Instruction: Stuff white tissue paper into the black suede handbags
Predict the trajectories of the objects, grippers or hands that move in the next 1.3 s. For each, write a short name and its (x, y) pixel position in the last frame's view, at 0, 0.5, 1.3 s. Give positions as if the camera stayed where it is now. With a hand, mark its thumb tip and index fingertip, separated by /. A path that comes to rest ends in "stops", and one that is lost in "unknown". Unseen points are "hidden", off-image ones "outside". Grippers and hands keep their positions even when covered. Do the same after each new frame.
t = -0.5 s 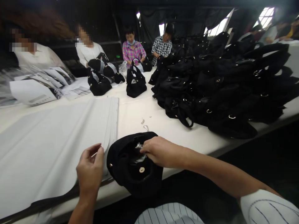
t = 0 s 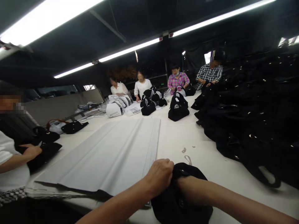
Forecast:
black suede handbag: (182, 196) (180, 192) (188, 175)
left hand: (166, 170)/(170, 172) (166, 166)/(168, 165) (165, 154)/(167, 153)

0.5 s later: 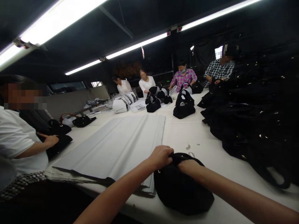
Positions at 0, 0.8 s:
black suede handbag: (183, 185) (191, 170)
left hand: (170, 160)/(172, 160) (169, 149)/(171, 149)

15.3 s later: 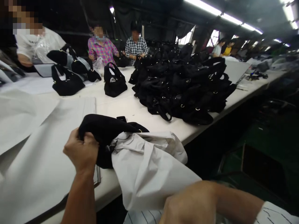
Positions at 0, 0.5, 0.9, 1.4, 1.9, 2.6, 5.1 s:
black suede handbag: (105, 138) (125, 143) (135, 147) (145, 152) (146, 149) (144, 154) (132, 147)
white tissue paper sheet: (149, 168) (150, 114) (133, 117) (106, 121) (111, 100) (138, 100) (136, 126)
left hand: (88, 133)/(87, 127) (137, 146)/(125, 138) (112, 134)/(94, 126) (128, 146)/(121, 144) (132, 139)/(122, 130) (128, 148)/(123, 139) (121, 136)/(123, 130)
right hand: outside (143, 123)/(141, 122) unknown

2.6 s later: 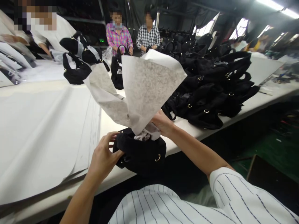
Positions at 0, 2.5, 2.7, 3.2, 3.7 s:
black suede handbag: (140, 153) (129, 144) (126, 143) (122, 149) (126, 145)
white tissue paper sheet: (138, 96) (136, 122) (133, 122) (134, 128) (127, 127)
left hand: (124, 146)/(120, 135) (117, 133)/(120, 127) (120, 132)/(122, 126) (130, 136)/(133, 131) (95, 137)/(99, 133)
right hand: (137, 117)/(138, 113) (126, 129)/(122, 134) (127, 131)/(124, 134) (129, 141)/(126, 138) (116, 144)/(117, 146)

